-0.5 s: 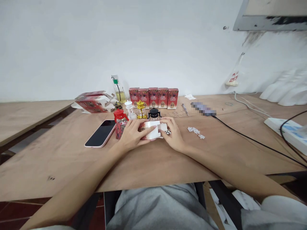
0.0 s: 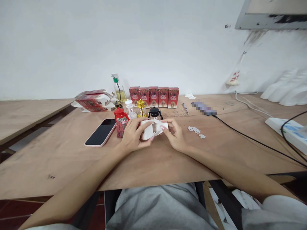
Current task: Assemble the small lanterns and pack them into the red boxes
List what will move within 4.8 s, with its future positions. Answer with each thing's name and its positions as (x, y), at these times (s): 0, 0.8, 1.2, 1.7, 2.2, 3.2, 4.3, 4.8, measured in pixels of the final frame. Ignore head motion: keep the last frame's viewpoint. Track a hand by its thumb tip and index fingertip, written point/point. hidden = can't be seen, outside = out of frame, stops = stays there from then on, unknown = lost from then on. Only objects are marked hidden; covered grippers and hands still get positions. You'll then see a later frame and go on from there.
red cardboard box: (143, 130) (141, 132) (140, 132) (140, 132) (141, 134) (175, 117) (159, 130) (158, 131)
black lantern: (155, 114) (155, 114) (155, 114) (155, 114) (155, 114) (155, 114) (161, 72) (158, 95)
left hand: (152, 136)/(153, 123) (152, 139)/(153, 128) (153, 140)/(155, 129) (154, 140)/(156, 130) (155, 144)/(157, 135) (151, 126)/(145, 114) (161, 66)/(154, 69) (165, 94)/(157, 90)
right hand: (162, 127)/(162, 123) (158, 134)/(158, 130) (156, 135)/(158, 127) (155, 135)/(157, 127) (156, 140)/(154, 127) (178, 112)/(183, 104) (158, 132)/(159, 120) (157, 132)/(158, 121)

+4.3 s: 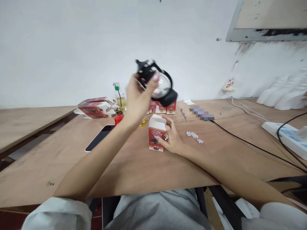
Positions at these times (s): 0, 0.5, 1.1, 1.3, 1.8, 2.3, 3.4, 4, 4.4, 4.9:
black lantern: (156, 83) (155, 103) (155, 112) (156, 113) (157, 114) (157, 116) (153, 114) (155, 117) stops
left hand: (157, 79)/(151, 80) (162, 102)/(155, 98) (160, 112)/(155, 96) (161, 115)/(160, 96) (163, 120)/(156, 102) (163, 122)/(155, 109) (159, 110)/(151, 103) (162, 115)/(158, 108) stops
right hand: (156, 137)/(157, 126) (156, 138)/(156, 127) (157, 140)/(157, 131) (157, 140)/(157, 131) (157, 140)/(157, 128) (157, 140)/(158, 130) (156, 140)/(161, 124) (156, 140)/(163, 121) (156, 140)/(162, 119) (156, 140)/(161, 119)

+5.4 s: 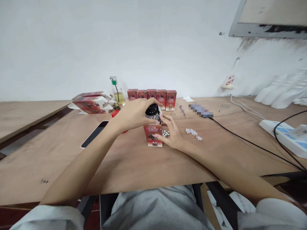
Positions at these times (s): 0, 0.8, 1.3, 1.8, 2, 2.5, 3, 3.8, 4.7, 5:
red cardboard box: (153, 135) (154, 136) (154, 133) (154, 133) (155, 135) (154, 135) (155, 137) (155, 142) (180, 94) (175, 97)
left hand: (157, 120)/(158, 106) (156, 120)/(159, 114) (154, 119)/(157, 114) (165, 107)/(168, 104) (169, 115)/(169, 116) (164, 120)/(169, 118) (164, 117)/(167, 118) (166, 128)/(172, 115) (156, 138)/(156, 129) (157, 138)/(157, 130)
right hand: (155, 136)/(159, 116) (155, 136)/(161, 114) (155, 136)/(161, 116) (155, 136)/(159, 121) (155, 136)/(164, 119) (153, 137)/(166, 118) (153, 137)/(165, 117) (157, 139)/(161, 120) (176, 96)/(184, 87) (167, 104)/(179, 91)

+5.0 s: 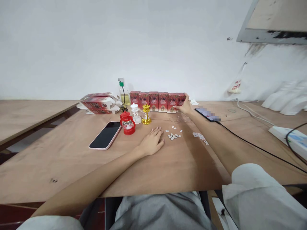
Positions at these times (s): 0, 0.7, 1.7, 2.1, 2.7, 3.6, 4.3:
gold lantern: (146, 114) (146, 117) (183, 117) (173, 120) (167, 133) (173, 122) (156, 127)
left hand: (163, 141)/(164, 133) (166, 139)/(166, 133) (170, 136)/(169, 136) (168, 134)/(163, 136) (166, 132)/(164, 132) (169, 136)/(162, 117) (161, 131)/(157, 122)
right hand: (174, 107)/(185, 94) (143, 112)/(137, 112) (172, 121)/(180, 113) (166, 125)/(171, 116) (160, 139)/(161, 126) (164, 130)/(170, 119) (166, 136)/(169, 134)

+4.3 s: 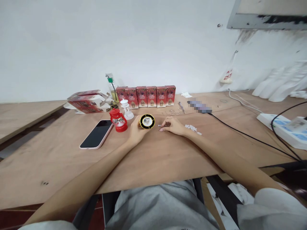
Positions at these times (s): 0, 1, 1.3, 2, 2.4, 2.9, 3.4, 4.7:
gold lantern: (146, 122) (151, 126) (152, 126) (149, 123) (149, 123) (149, 123) (150, 123) (152, 126)
left hand: (153, 126)/(148, 117) (155, 128)/(155, 120) (155, 128)/(155, 121) (151, 126)/(151, 119) (152, 127)/(151, 119) (152, 126)/(151, 119) (153, 127)/(152, 119) (155, 128)/(155, 120)
right hand: (159, 131)/(162, 129) (159, 123)/(157, 124) (158, 123)/(158, 124) (161, 129)/(164, 129) (162, 129)/(165, 127) (161, 127)/(164, 127) (159, 120)/(160, 120) (157, 123)/(157, 123)

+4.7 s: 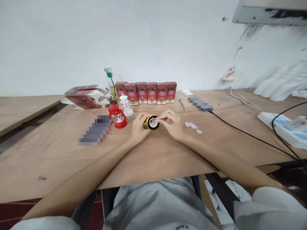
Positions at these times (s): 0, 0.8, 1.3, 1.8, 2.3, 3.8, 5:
left hand: (155, 125)/(155, 117) (156, 127)/(156, 119) (154, 127)/(155, 119) (154, 127)/(155, 119) (153, 127)/(155, 119) (155, 124)/(152, 117) (151, 123)/(148, 115)
right hand: (157, 120)/(157, 120) (154, 125)/(159, 117) (157, 124)/(156, 119) (157, 119)/(157, 117) (183, 127)/(188, 122) (157, 122)/(152, 123) (155, 124)/(151, 125)

